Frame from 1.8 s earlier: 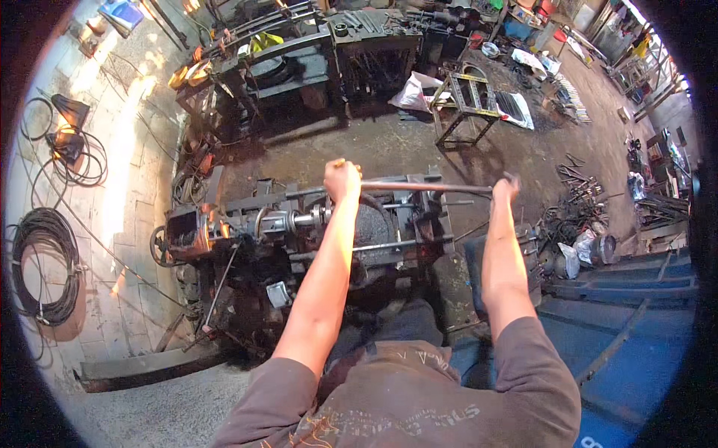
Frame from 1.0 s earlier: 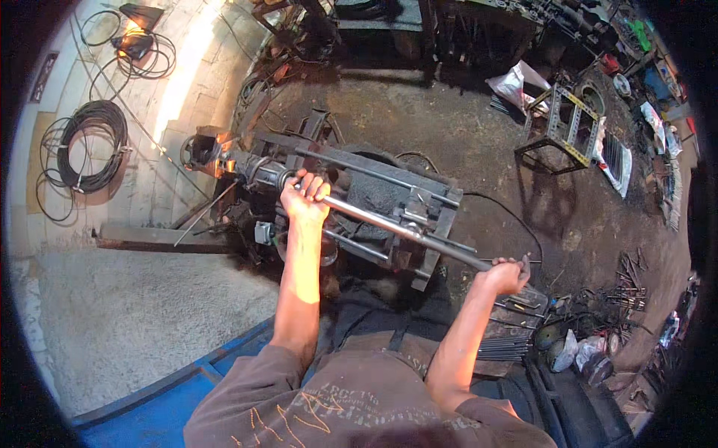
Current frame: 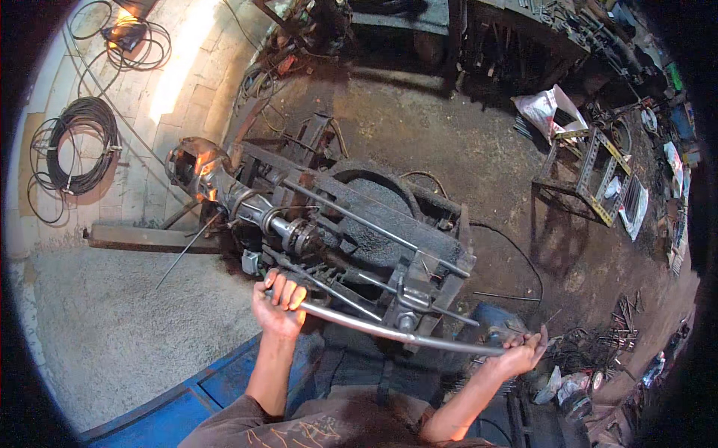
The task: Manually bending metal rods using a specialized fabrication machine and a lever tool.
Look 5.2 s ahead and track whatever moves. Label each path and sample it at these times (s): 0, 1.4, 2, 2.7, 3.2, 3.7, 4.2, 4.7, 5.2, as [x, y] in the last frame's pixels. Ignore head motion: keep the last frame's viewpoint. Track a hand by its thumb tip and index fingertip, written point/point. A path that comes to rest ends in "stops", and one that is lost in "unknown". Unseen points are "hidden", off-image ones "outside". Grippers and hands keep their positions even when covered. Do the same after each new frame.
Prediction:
long steel lever bar: [402, 336] [395, 309] [402, 274] [410, 282] [389, 316] [397, 291] [400, 350] [408, 301] [388, 310]
short thin metal rod: [426, 305] [426, 305] [426, 305] [426, 305] [426, 305] [446, 300] [462, 296] [459, 327] [428, 322]
left hand: [264, 280]/[267, 287] [338, 381]/[344, 373] [340, 390]/[310, 380] [282, 382]/[241, 371] [281, 366]/[244, 355] [270, 367]/[238, 355] [316, 347]/[297, 334] [363, 282]/[372, 277] [385, 334]/[374, 311]
right hand: [541, 335]/[545, 326] [448, 142]/[454, 134] [300, 233]/[316, 196] [555, 244]/[574, 218] [404, 325]/[442, 296] [456, 316]/[423, 304] [494, 300]/[496, 289] [467, 336]/[462, 329] [439, 309]/[436, 303]

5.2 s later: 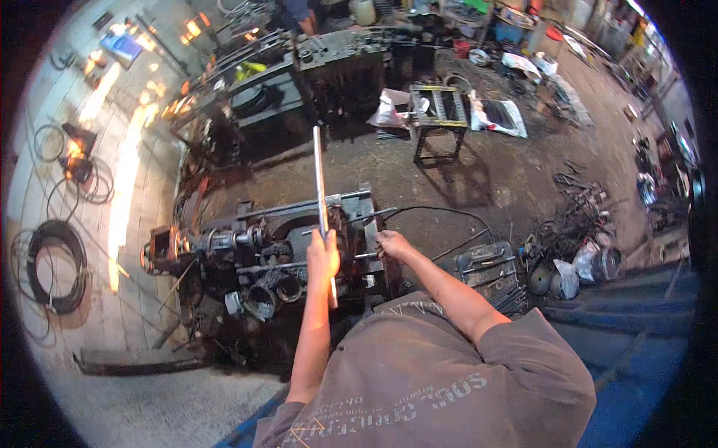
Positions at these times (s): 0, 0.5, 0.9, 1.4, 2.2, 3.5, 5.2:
long steel lever bar: [323, 215] [326, 214] [325, 215] [338, 213] [329, 217] [320, 217] [321, 206]
short thin metal rod: [379, 253] [365, 219] [379, 214] [457, 212] [454, 231] [396, 229] [373, 237]
left hand: [332, 233]/[319, 228] [328, 236]/[311, 219] [338, 230]/[324, 210] [376, 210]/[363, 192] [351, 236]/[343, 238] [329, 228]/[323, 215] [319, 231]/[314, 219]
right hand: [375, 233]/[374, 238] [360, 223]/[356, 228] [375, 210]/[371, 216] [473, 216]/[464, 220] [455, 237]/[444, 236] [372, 230]/[370, 225] [371, 239]/[368, 230]

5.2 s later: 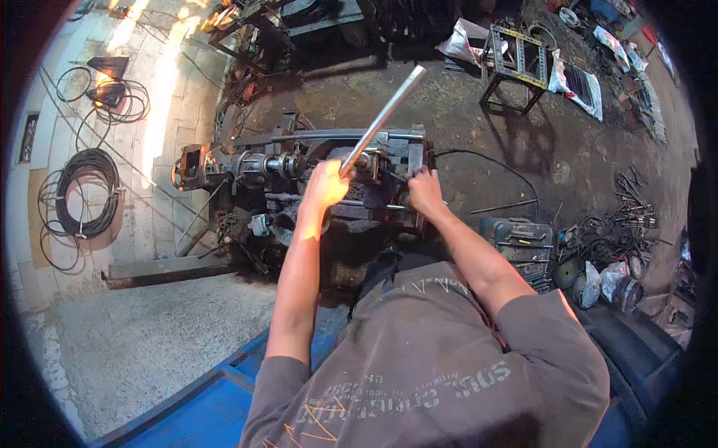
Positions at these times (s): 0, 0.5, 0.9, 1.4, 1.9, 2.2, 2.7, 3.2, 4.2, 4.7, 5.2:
long steel lever bar: [361, 148] [380, 149] [383, 146] [391, 143] [385, 151] [360, 162] [380, 167] [389, 155] [383, 159] [380, 154] [368, 157]
short thin metal rod: [415, 186] [394, 168] [393, 171] [400, 169] [392, 167] [378, 169] [392, 170] [390, 168] [392, 169] [390, 169] [385, 169]
left hand: [354, 176]/[351, 161] [297, 183]/[289, 174] [329, 162]/[330, 165] [334, 143]/[334, 149] [396, 101]/[376, 105] [416, 179]/[433, 166] [277, 213]/[287, 206] [427, 244]/[400, 225] [261, 243]/[247, 239] [395, 246]/[351, 214] [362, 253]/[332, 230]
right hand: [412, 188]/[411, 177] [413, 175]/[409, 166] [411, 177]/[407, 165] [413, 173]/[410, 163] [410, 174]/[405, 165] [400, 181]/[396, 163] [411, 181]/[408, 167] [415, 176]/[408, 165] [412, 177]/[409, 165] [412, 179]/[408, 166] [398, 152]/[400, 149]

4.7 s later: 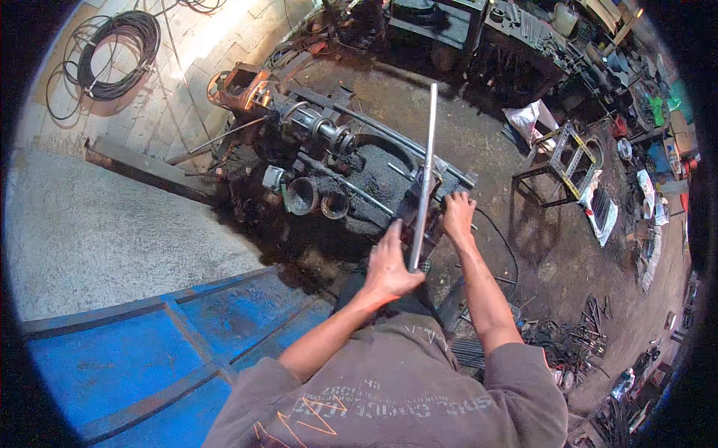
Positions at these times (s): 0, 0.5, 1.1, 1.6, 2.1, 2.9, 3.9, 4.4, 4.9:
long steel lever bar: [429, 177] [417, 173] [433, 178] [446, 182] [409, 182] [395, 179] [437, 165] [427, 175] [416, 177]
left hand: [417, 269]/[392, 219] [381, 259]/[366, 224] [392, 247]/[375, 231] [394, 248]/[384, 234] [331, 269]/[338, 258] [315, 267]/[318, 256] [305, 195]/[318, 191] [312, 223]/[321, 215] [306, 218]/[313, 212]
right hand: [444, 214]/[447, 202] [447, 185]/[449, 183] [463, 82]/[453, 85] [468, 90]/[463, 90] [454, 91]/[458, 98] [463, 95]/[470, 105] [515, 109]/[513, 123] [495, 111]/[496, 121] [501, 112]/[503, 127]

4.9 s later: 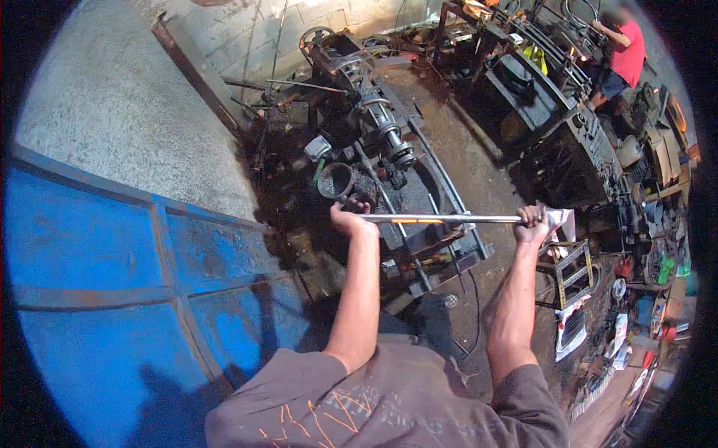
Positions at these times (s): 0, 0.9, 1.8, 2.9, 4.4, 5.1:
long steel lever bar: [443, 218] [443, 216] [456, 221] [451, 205] stops
left hand: [337, 201]/[347, 199] [348, 172]/[352, 174] [360, 167]/[370, 171] [354, 151]/[365, 165] [350, 190]/[356, 197] [265, 119]/[271, 122]
right hand: [546, 207]/[541, 220] [557, 244]/[553, 253] [549, 258]/[544, 261] [546, 282]/[535, 292] [484, 267]/[477, 266] [291, 86]/[306, 83]

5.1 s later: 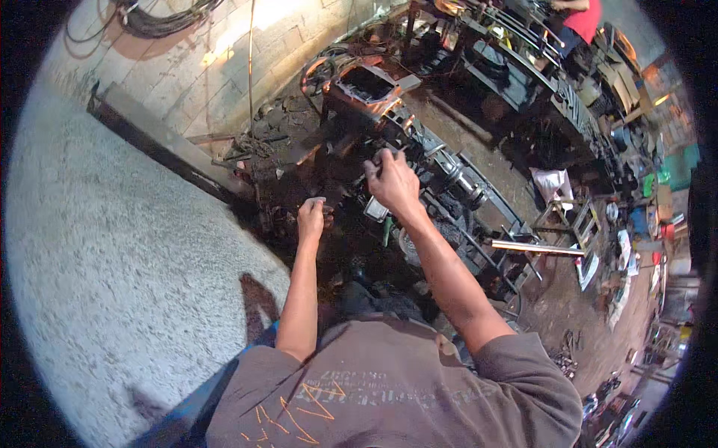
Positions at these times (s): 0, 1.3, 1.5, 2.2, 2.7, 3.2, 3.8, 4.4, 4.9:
long thin pry rod: [365, 151] [372, 94] [364, 85] [354, 64] [371, 71] [382, 100] [395, 96] [432, 133] [412, 123]
left hand: [321, 201]/[326, 201] [314, 85]/[311, 80] [313, 88]/[309, 84] [315, 89]/[310, 79] [317, 86]/[311, 80] [324, 76]/[322, 75] stops
right hand: [375, 166]/[389, 158] [380, 85]/[376, 87] [372, 77]/[367, 81] [362, 45]/[365, 54] [382, 64]/[382, 69] [392, 92]/[389, 93] [400, 93]/[397, 94] [453, 142]/[446, 140] [428, 119]/[421, 116]

